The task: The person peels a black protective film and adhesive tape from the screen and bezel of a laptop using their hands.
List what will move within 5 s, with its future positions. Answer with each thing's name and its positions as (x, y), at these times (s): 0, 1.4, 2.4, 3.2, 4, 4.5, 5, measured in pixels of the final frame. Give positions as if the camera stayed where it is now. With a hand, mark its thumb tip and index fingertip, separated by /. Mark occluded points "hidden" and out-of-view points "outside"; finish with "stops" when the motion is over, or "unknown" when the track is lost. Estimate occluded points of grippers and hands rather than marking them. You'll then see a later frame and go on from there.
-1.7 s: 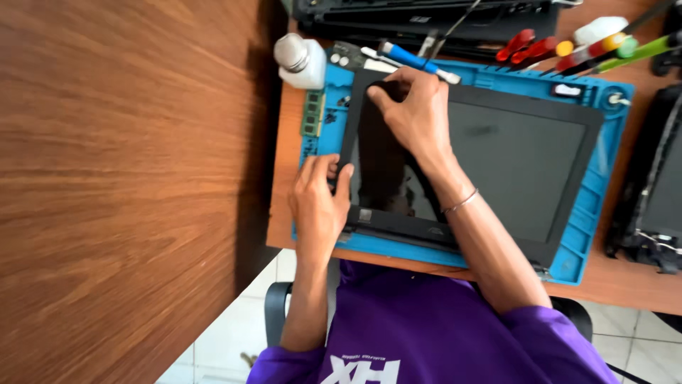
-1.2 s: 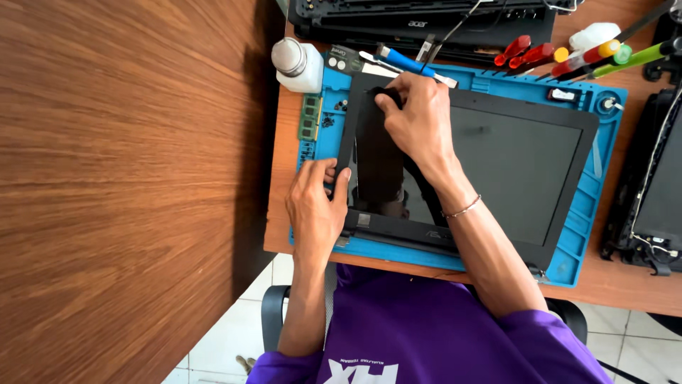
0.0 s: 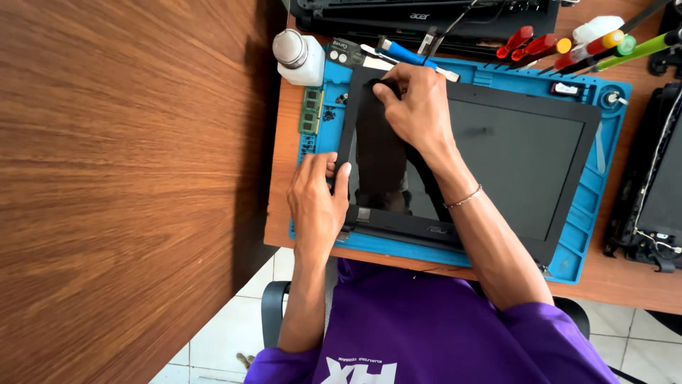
black rectangular film sheet: (380, 141) (385, 160) (373, 177) (370, 184) (387, 186) (376, 187) (391, 160)
left hand: (347, 165)/(336, 158) (336, 165)/(335, 156) (329, 168)/(331, 156) (328, 170)/(329, 157) (331, 169)/(332, 157) stops
right hand: (378, 88)/(385, 84) (377, 111)/(381, 105) (367, 130)/(371, 125) (365, 137)/(368, 134) (367, 134)/(371, 127) (366, 132)/(371, 129) (370, 108)/(376, 102)

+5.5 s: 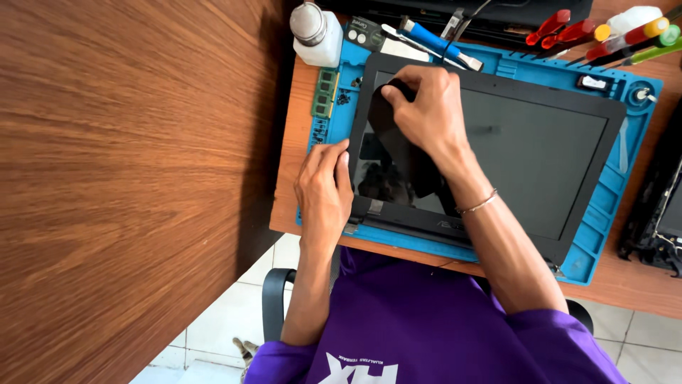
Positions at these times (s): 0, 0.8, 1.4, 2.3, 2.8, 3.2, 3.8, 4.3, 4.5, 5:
black rectangular film sheet: (406, 142) (400, 142) (388, 169) (397, 190) (397, 193) (403, 203) (402, 222) (400, 202) (404, 189) (405, 182)
left hand: (343, 154)/(345, 143) (342, 155)/(343, 143) (339, 155)/(341, 143) (341, 156)/(342, 142) (337, 177)/(340, 162) (336, 177)/(340, 163) (334, 178)/(339, 165) (336, 178)/(340, 164) (337, 179)/(340, 165) (355, 179)/(342, 171)
right hand: (385, 87)/(391, 79) (388, 84)/(393, 83) (379, 114)/(383, 110) (371, 143)/(373, 134) (370, 144)/(376, 137) (368, 157)/(369, 147) (364, 180)/(365, 173) (371, 157)/(374, 150) (376, 142)/(382, 134) (373, 140)/(375, 130)

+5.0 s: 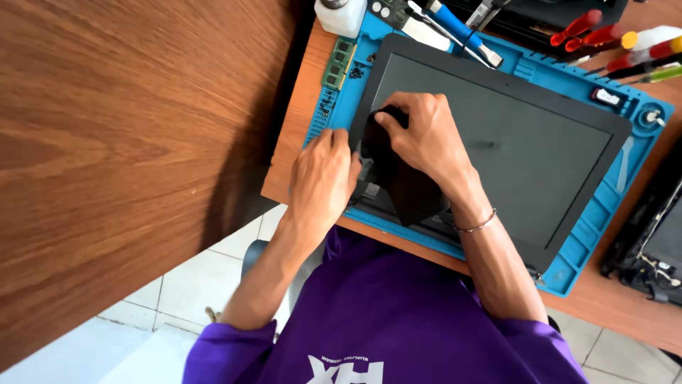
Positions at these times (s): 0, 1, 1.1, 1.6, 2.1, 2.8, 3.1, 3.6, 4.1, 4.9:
black rectangular film sheet: (405, 169) (402, 169) (405, 169) (417, 155) (420, 155) (443, 162) (414, 144) (414, 144) (404, 139) (403, 129)
left hand: (356, 156)/(344, 145) (361, 140)/(347, 133) (363, 140)/(347, 133) (364, 141)/(350, 127) (369, 142)/(354, 130) (373, 139)/(356, 130) (371, 132)/(360, 126) (369, 134)/(353, 132) (349, 139)/(340, 127) (346, 143)/(339, 130)
right hand: (380, 116)/(384, 107) (382, 109)/(386, 106) (384, 109)/(386, 106) (379, 104)/(382, 99) (387, 105)/(389, 95) (415, 117)/(431, 73) (384, 105)/(366, 96) (387, 105)/(367, 97) (386, 129)/(409, 74) (379, 129)/(410, 58)

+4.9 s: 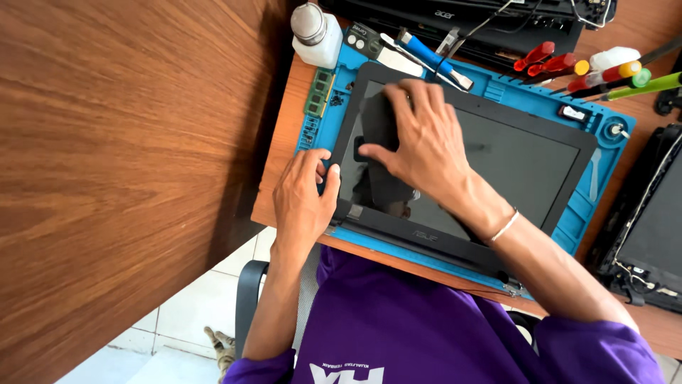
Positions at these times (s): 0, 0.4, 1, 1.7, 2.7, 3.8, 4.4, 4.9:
black rectangular film sheet: (390, 151) (404, 157) (409, 161) (405, 156) (401, 151) (402, 145) (408, 156) (394, 154)
left hand: (336, 169)/(329, 156) (333, 169)/(326, 156) (338, 167)/(326, 151) (383, 149)/(368, 110) (393, 149)/(381, 76) (397, 136)/(381, 70) (403, 140)/(390, 77) (350, 131)/(342, 105)
right hand: (366, 154)/(391, 88) (381, 167)/(408, 94) (386, 168)/(428, 99) (412, 195)/(436, 123) (412, 194)/(435, 119) (412, 189)/(437, 114) (411, 167)/(440, 104) (401, 114)/(415, 112)

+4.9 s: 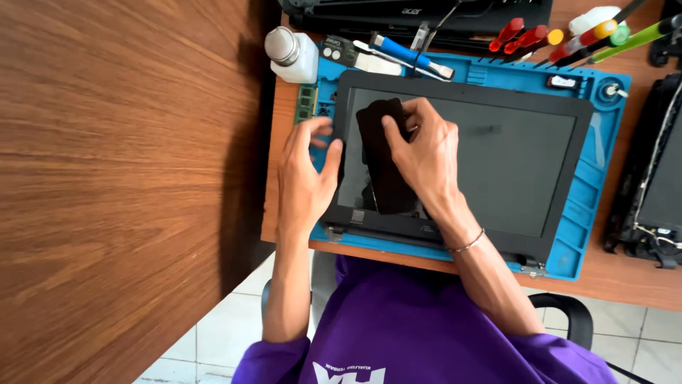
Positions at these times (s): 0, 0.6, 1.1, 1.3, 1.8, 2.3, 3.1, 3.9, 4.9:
black rectangular film sheet: (388, 156) (373, 147) (372, 152) (370, 150) (377, 146) (378, 159) (374, 158) (373, 160) (382, 169)
left hand: (339, 142)/(328, 119) (334, 164)/(325, 146) stops
right hand: (387, 118)/(401, 113) (365, 105)/(381, 96) (360, 107)/(374, 113) (357, 106)/(369, 111) (360, 104)/(388, 115) (354, 116)/(379, 100) (351, 115)/(362, 111) (347, 120)/(360, 120) (349, 132)/(360, 122)

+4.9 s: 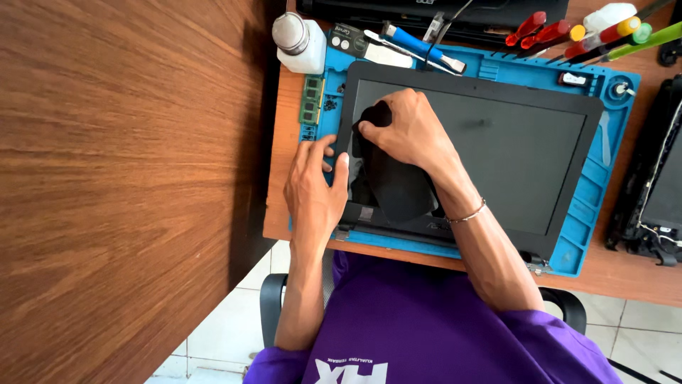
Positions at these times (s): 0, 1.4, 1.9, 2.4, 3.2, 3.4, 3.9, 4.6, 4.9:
black rectangular film sheet: (395, 164) (394, 177) (396, 201) (395, 213) (391, 202) (403, 200) (396, 198) (392, 189) (397, 187)
left hand: (345, 158)/(334, 138) (338, 158)/(333, 144) (340, 159)/(335, 146) (338, 158)/(333, 145) (331, 181)/(330, 169) stops
right hand: (363, 125)/(373, 115) (363, 139)/(373, 133) (360, 168)/(366, 155) (354, 191)/(361, 171) (351, 195)/(349, 185) (365, 184)/(363, 173) (375, 160)/(382, 148) (376, 151)/(382, 142) (364, 152)/(370, 139)

